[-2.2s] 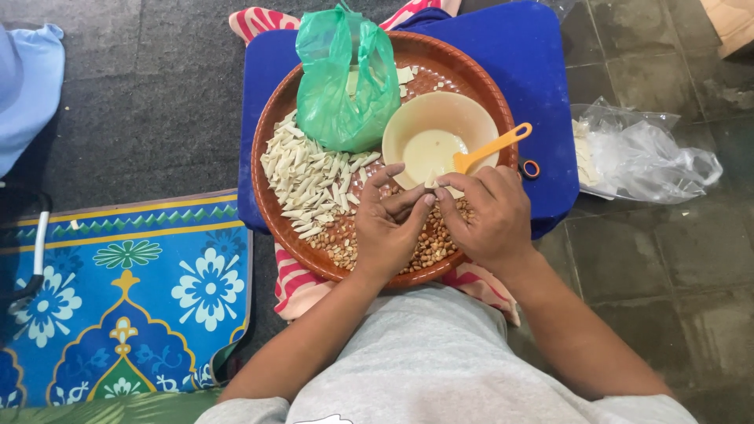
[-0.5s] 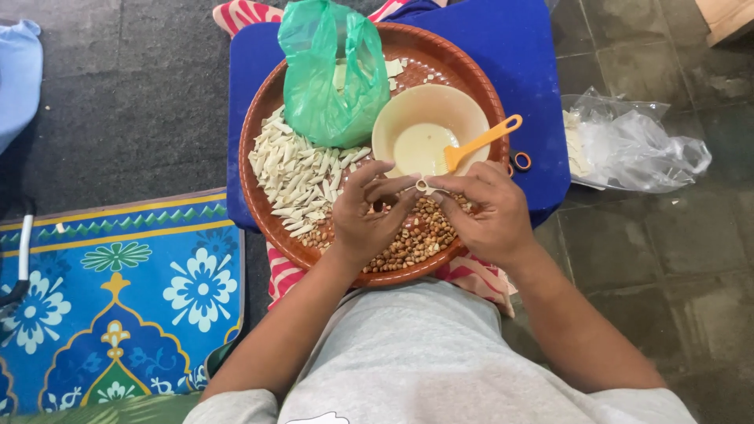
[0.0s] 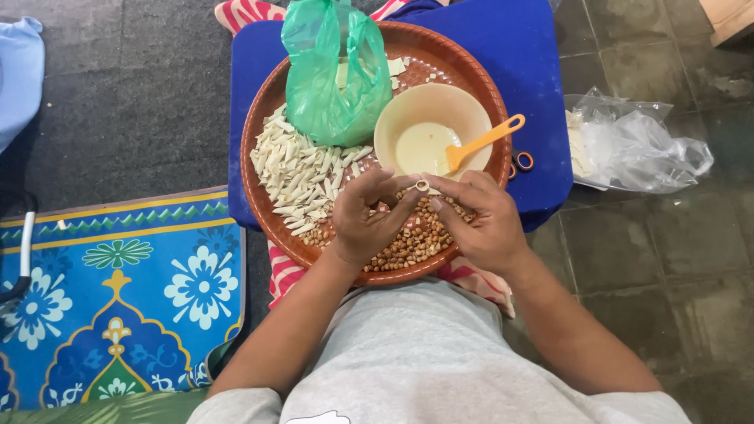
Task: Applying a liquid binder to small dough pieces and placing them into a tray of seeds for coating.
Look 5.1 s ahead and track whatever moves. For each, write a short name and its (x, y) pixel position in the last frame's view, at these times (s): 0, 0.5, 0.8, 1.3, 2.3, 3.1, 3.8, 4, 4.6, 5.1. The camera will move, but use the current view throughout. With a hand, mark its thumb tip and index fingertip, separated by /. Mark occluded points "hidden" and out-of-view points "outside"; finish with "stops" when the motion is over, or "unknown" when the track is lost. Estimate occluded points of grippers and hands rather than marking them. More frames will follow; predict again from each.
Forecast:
small pale dough piece: (422, 185) (430, 182) (432, 179) (433, 166) (418, 139) (427, 143) (388, 97) (380, 117) hidden hidden
left hand: (417, 188)/(388, 170) (428, 184)/(402, 161) (427, 176)/(411, 155) (430, 164)/(400, 128) (410, 147)/(377, 93) (436, 152)/(380, 86) (382, 100)/(358, 85) (374, 121)/(361, 102) (298, 197)/(259, 176) (279, 204)/(267, 176)
right hand: (430, 205)/(423, 180) (437, 206)/(428, 177) (442, 203)/(433, 175) (501, 173)/(496, 162) (536, 178)/(536, 171) (496, 236)/(501, 240) (467, 266)/(466, 269) (465, 263)/(464, 268) (443, 250)/(446, 253) (441, 255)/(444, 254)

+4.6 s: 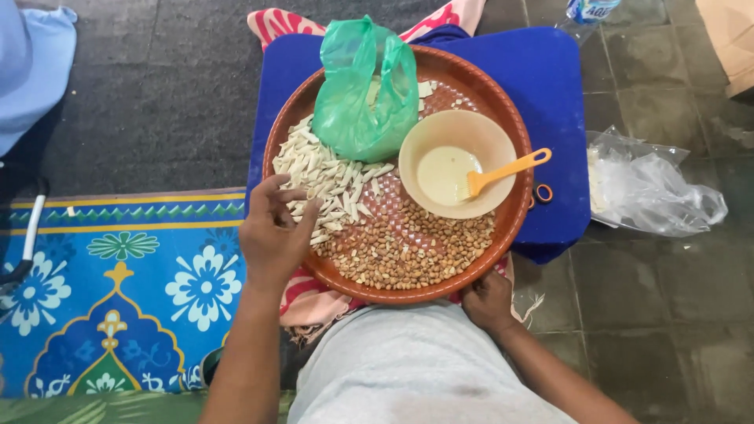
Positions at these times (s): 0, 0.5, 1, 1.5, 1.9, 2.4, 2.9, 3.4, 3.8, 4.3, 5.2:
left hand: (319, 203)/(285, 178) (298, 208)/(290, 180) (356, 264)/(353, 255) (388, 266)/(392, 261) (407, 279)/(397, 278) (388, 246)/(390, 226) (367, 126)/(369, 104) (376, 108)/(376, 111) (366, 110)/(364, 115) (376, 107)/(375, 111) (367, 98)/(364, 104)
right hand: (456, 268)/(458, 271) (452, 273)/(455, 272) (451, 270)/(457, 268) (450, 267)/(456, 268) (454, 271)/(459, 273) (463, 275)/(465, 270) (465, 289)/(467, 284) (466, 273)/(466, 265) stops

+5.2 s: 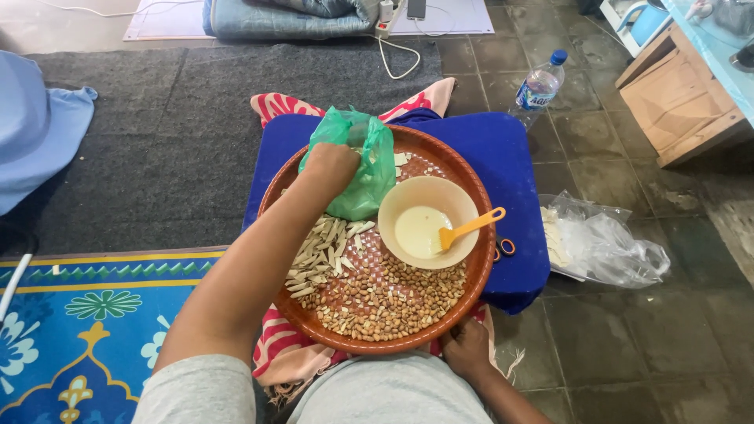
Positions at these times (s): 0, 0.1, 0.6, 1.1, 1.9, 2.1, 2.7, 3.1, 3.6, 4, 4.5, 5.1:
small pale dough square: hidden hidden hidden hidden hidden hidden hidden hidden hidden hidden (354, 150) (315, 299)
left hand: (346, 167)/(344, 171) (347, 167)/(344, 171) (347, 161)/(346, 163) (344, 162)/(343, 164) (364, 166)/(377, 163) (359, 167)/(370, 162) (368, 173)/(375, 163) (367, 161)/(365, 147) (363, 163)/(368, 154) (365, 158)/(367, 155) (347, 147)/(351, 147) (309, 298)/(311, 296)
right hand: (442, 327)/(443, 322) (443, 326)/(444, 321) (442, 326)/(445, 323) (442, 330)/(445, 326) (444, 328)/(443, 322) (444, 327)/(444, 325) (440, 327)/(441, 323) (440, 326)/(440, 324) (437, 324)/(437, 315) (440, 325)/(440, 316) (438, 327)/(441, 313) (439, 351)/(442, 352)

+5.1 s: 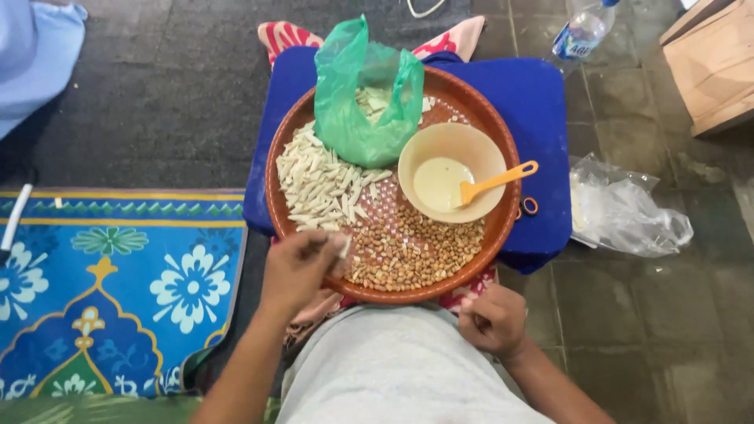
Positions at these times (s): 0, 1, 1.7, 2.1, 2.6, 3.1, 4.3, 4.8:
small pale dough square: (344, 246) (391, 257) (406, 229) (409, 227) (411, 227) (413, 232) (412, 183) (420, 179)
left hand: (339, 245)/(339, 243) (387, 266)/(388, 256) (401, 236)/(399, 222) (403, 235)/(403, 223) (406, 238)/(406, 227) (408, 241)/(400, 229) (414, 190)/(394, 167) (418, 185)/(401, 163)
right hand: (465, 306)/(469, 306) (406, 270)/(405, 258) (422, 244)/(421, 234) (419, 232)/(418, 222) (415, 242)/(420, 233) (417, 238)/(425, 213) (498, 186)/(512, 172) (504, 189)/(503, 183)

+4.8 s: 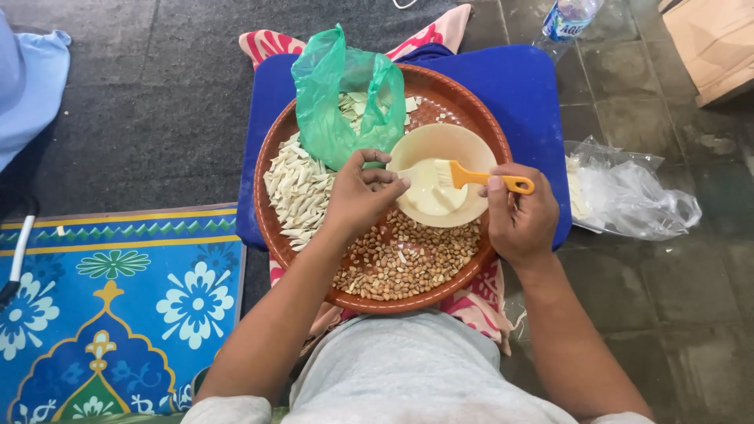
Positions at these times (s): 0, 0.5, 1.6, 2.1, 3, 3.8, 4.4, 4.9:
small pale dough square: (408, 177) (415, 174) (421, 171) (426, 173) (431, 173) (427, 178) (425, 177) (425, 189)
orange pastry brush: (485, 179) (498, 184) (489, 189) (476, 194) (483, 196) (508, 182) (490, 199) (493, 191)
left hand: (406, 183)/(387, 162) (417, 182)/(401, 159) (418, 179)/(402, 160) (425, 181)/(407, 161) (433, 177)/(410, 157) (430, 185)/(409, 157) (424, 184)/(407, 162) (426, 194)/(408, 174)
right hand: (493, 180)/(492, 174) (517, 187)/(514, 182) (505, 200)/(507, 194) (489, 208)/(493, 202) (490, 209)/(495, 207) (527, 186)/(518, 182) (505, 198)/(500, 197) (494, 181)/(536, 152)

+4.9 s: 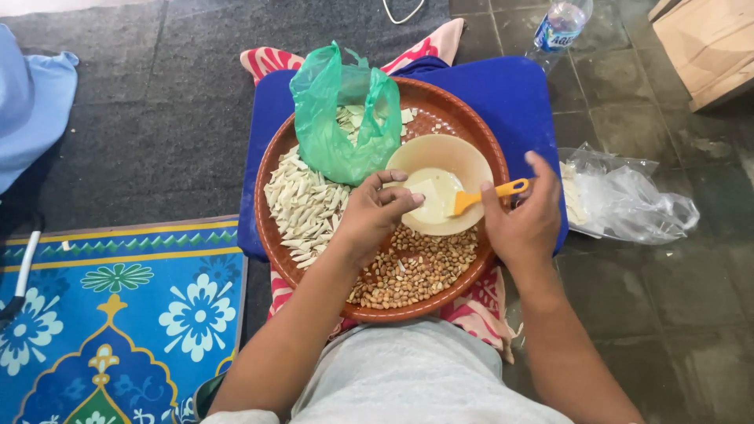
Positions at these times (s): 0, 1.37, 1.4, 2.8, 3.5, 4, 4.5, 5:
small pale dough square: (421, 193) (434, 215) (435, 215) (433, 212) (434, 210) (433, 210) (438, 215) (440, 219)
left hand: (421, 198)/(404, 179) (433, 221)/(414, 200) (433, 223)/(414, 201) (434, 216)/(406, 194) (428, 217)/(400, 192) (433, 218)/(401, 195) (438, 223)/(403, 196) (444, 223)/(411, 193)
right hand: (487, 184)/(527, 156) (442, 215)/(445, 212) (442, 216)/(446, 212) (442, 223)/(436, 207) (446, 216)/(443, 205) (444, 217)/(441, 210) (451, 219)/(441, 211) (458, 223)/(438, 208)

